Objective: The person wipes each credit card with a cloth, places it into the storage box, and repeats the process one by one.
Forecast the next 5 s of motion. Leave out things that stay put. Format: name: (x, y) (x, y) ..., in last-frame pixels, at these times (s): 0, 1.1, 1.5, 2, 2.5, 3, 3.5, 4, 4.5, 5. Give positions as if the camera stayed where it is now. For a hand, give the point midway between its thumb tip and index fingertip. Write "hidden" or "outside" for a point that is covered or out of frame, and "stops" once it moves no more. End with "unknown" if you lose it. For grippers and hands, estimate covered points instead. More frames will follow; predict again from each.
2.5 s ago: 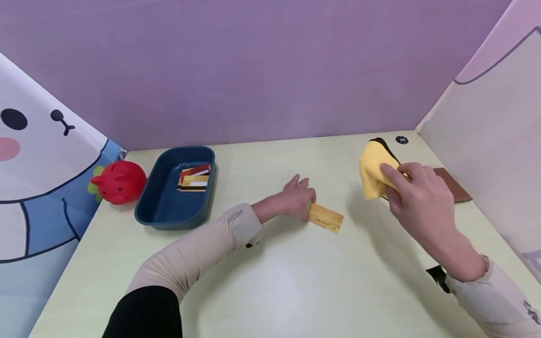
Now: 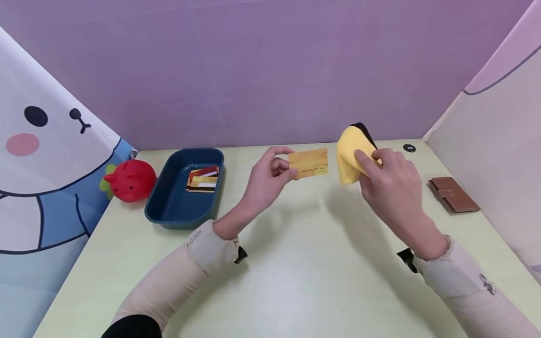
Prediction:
gold credit card: (309, 163) (291, 161) (287, 161) (297, 163) (296, 170) (290, 163) (296, 169) (285, 175) (198, 164) (200, 181)
yellow cloth with black edge: (354, 153) (346, 156) (347, 155) (328, 156) (314, 159) (334, 154) (312, 160) (339, 165) (347, 178) (350, 178)
left hand: (295, 162) (279, 164) (274, 159) (281, 158) (286, 165) (275, 159) (293, 165) (268, 168) (182, 153) (184, 169)
right hand: (359, 162) (355, 163) (356, 164) (338, 163) (323, 164) (341, 159) (322, 169) (348, 172) (356, 184) (360, 185)

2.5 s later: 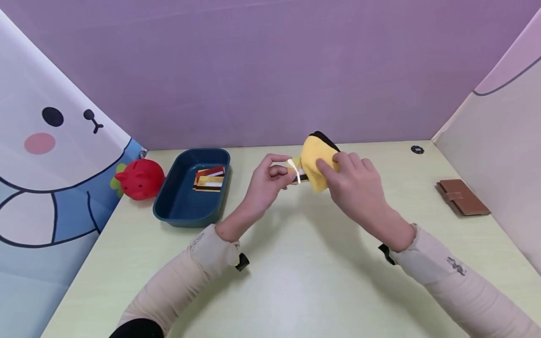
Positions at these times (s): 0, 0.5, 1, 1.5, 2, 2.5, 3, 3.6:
gold credit card: (300, 170) (294, 163) (300, 169) (288, 175) (204, 164) (206, 181) stops
yellow cloth with black edge: (318, 160) (338, 154) (316, 161) (343, 166) (351, 179) (354, 179) (355, 183) (346, 192)
left hand: (291, 166) (279, 159) (298, 165) (272, 168) (189, 152) (191, 168) (201, 161) (254, 167)
right hand: (327, 165) (346, 160) (327, 169) (352, 173) (361, 185) (365, 186) (363, 188) (348, 202)

